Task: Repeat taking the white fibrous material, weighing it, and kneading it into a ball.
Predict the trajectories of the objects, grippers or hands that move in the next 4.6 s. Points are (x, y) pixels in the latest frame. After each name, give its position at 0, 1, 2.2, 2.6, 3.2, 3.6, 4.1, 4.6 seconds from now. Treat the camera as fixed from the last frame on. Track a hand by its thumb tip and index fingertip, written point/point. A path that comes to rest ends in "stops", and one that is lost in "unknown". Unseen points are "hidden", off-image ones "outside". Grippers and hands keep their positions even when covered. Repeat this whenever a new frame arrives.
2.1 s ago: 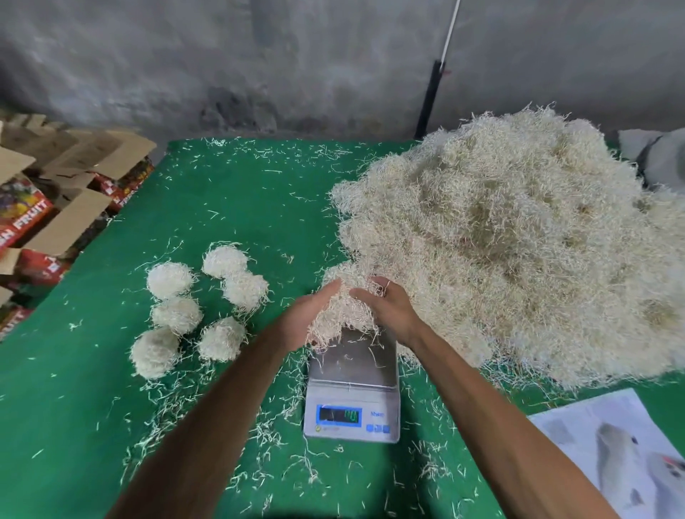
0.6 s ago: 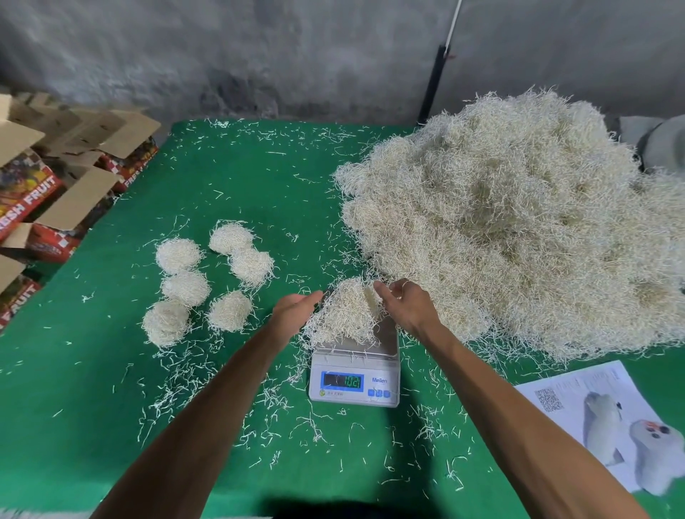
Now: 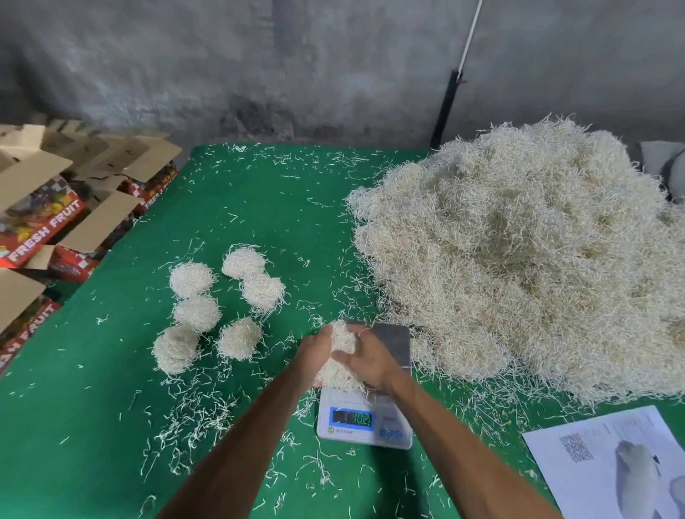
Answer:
white fiber ball: (340, 355) (292, 292) (253, 291) (248, 295) (213, 278) (225, 289) stops
left hand: (331, 324)/(327, 342) (281, 276)/(294, 280) unknown
right hand: (331, 355)/(344, 335) (295, 293)/(286, 279) (218, 287)/(217, 290) (217, 285)/(215, 273) (188, 268)/(204, 238) (283, 271)/(278, 259) (409, 290)/(424, 270) (409, 284)/(412, 279)

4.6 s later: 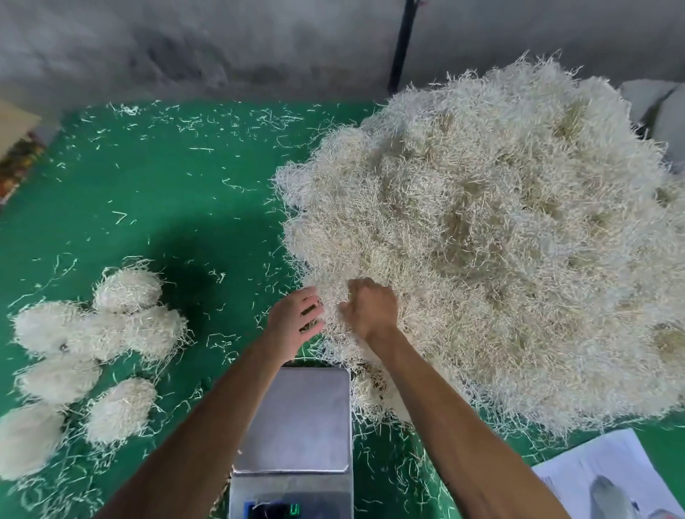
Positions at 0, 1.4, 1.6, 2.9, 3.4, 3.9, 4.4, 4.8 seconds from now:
white fiber ball: hidden (252, 419) (250, 441) (251, 461) (247, 423) (305, 337) (362, 296) (363, 257)
left hand: (311, 298)/(315, 292) (220, 395)/(225, 404) (216, 408)/(215, 420) (200, 419)/(199, 441) (213, 422)/(202, 406) (183, 353)/(185, 339) (213, 344)/(214, 340) (322, 305)/(324, 276)
right hand: (347, 305)/(351, 297) (240, 418)/(276, 373) (236, 445)/(272, 380) (272, 417)/(308, 374) (257, 435)/(277, 382) (297, 349)/(338, 305) (351, 297)/(382, 288) (365, 270)/(400, 249)

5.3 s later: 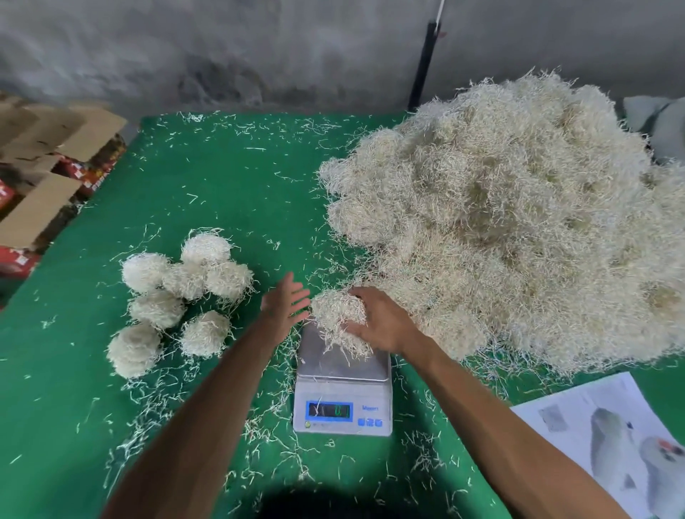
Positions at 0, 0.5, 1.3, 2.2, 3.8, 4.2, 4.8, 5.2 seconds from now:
white fiber ball: (339, 319) (338, 337) (337, 342) (334, 340) (359, 282) (381, 280) (437, 273) (434, 271)
left hand: (295, 276)/(304, 290) (286, 281)/(301, 291) (276, 295)/(290, 301) (279, 294)/(292, 299) (283, 292)/(271, 273) (236, 295)/(237, 295) (262, 304)/(260, 316) (350, 205)/(329, 195)
right hand: (341, 326)/(351, 289) (342, 324)/(349, 293) (332, 307)/(344, 284) (319, 335)/(339, 296) (367, 272)/(392, 256) (399, 266)/(429, 269) (458, 265)/(452, 283) (443, 268)/(456, 293)

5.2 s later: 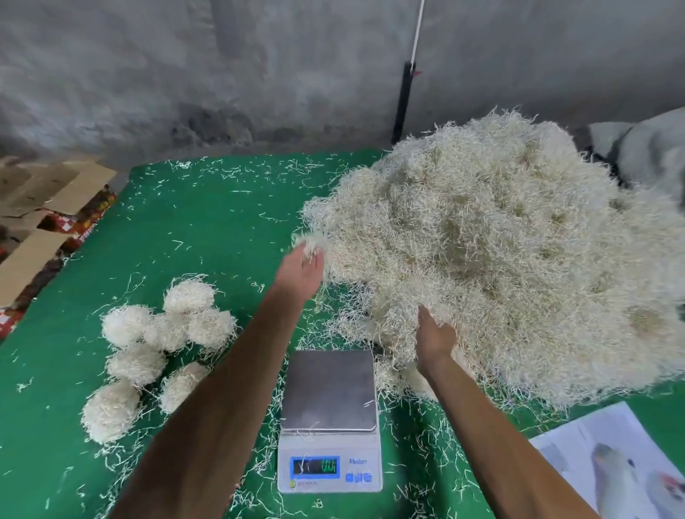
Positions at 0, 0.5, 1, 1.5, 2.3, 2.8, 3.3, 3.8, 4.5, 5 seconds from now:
white fiber ball: (415, 308) (434, 331) (451, 326) (434, 317) (318, 374) (319, 380) (319, 380) (319, 380) (241, 383) (223, 371)
left hand: (323, 251)/(303, 241) (316, 243)/(296, 234) (277, 258)/(255, 259) (284, 297)/(262, 292) (288, 362)/(294, 331) (270, 381)/(269, 351) (264, 396)/(262, 359) (262, 392)/(261, 366) (237, 369)/(256, 376) (238, 365)/(239, 351)
right hand: (423, 305)/(441, 328) (446, 329)/(463, 352) (469, 325)/(484, 351) (447, 310)/(468, 332) (313, 379)/(332, 320) (331, 360)/(350, 331) (331, 366)/(359, 336) (324, 376)/(354, 340) (215, 371)/(231, 346) (208, 375)/(224, 336)

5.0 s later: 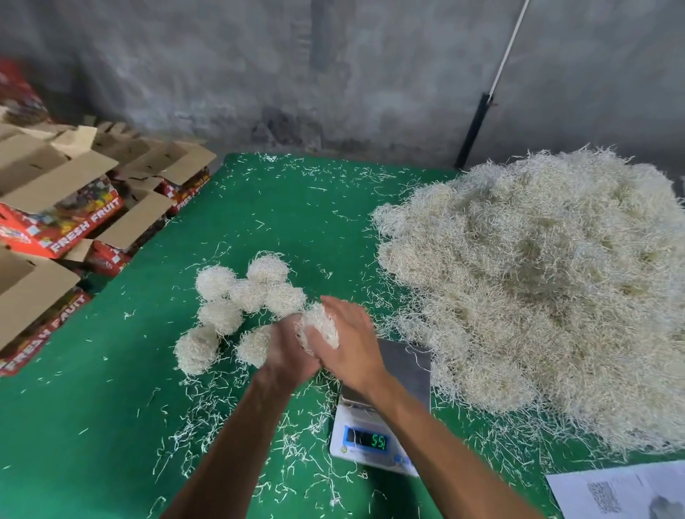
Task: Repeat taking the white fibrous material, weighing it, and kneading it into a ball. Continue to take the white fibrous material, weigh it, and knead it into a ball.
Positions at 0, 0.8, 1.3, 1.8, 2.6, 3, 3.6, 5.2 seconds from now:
white fiber ball: (318, 326) (359, 300) (298, 315) (319, 322) (282, 310) (233, 293) (249, 306) (249, 306)
left hand: (326, 326)/(326, 316) (313, 309)/(330, 319) (297, 302)/(307, 310) (327, 288)/(329, 298) (300, 321)/(307, 316) (201, 278)/(211, 290) (390, 281)/(398, 284) (318, 215)/(340, 220)
right hand: (308, 326)/(319, 299) (351, 289)/(357, 290) (329, 298)/(328, 299) (313, 317)/(302, 306) (275, 305)/(272, 295) (294, 305)/(285, 302) (428, 289)/(423, 289) (378, 262)/(385, 240)

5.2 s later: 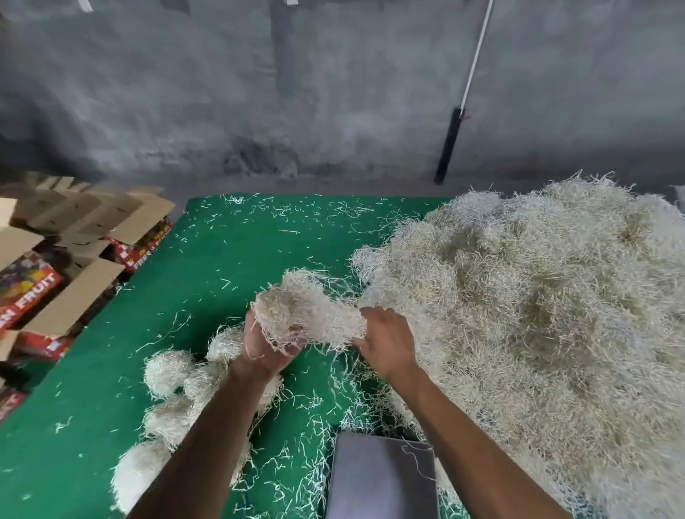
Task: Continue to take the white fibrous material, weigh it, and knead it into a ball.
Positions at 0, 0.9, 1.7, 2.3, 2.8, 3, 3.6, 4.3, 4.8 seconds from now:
loose white fiber clump: (300, 310) (301, 317) (308, 340) (329, 376) (374, 500) (377, 509) (377, 509) (378, 504) (362, 470)
left hand: (275, 301)/(302, 307) (278, 326)/(278, 329) (300, 307)/(311, 327) (331, 344)/(328, 352) (346, 433)/(327, 441) (330, 448)/(317, 446) (328, 475)/(323, 472) outside/(369, 453) (385, 451)/(351, 403)
right hand: (358, 338)/(364, 309) (355, 352)/(374, 317) (361, 335)/(365, 335) (380, 342)/(392, 333) (390, 455)/(424, 473) (401, 453)/(422, 437) (398, 477)/(431, 433) (382, 463)/(415, 439) (389, 411)/(414, 405)

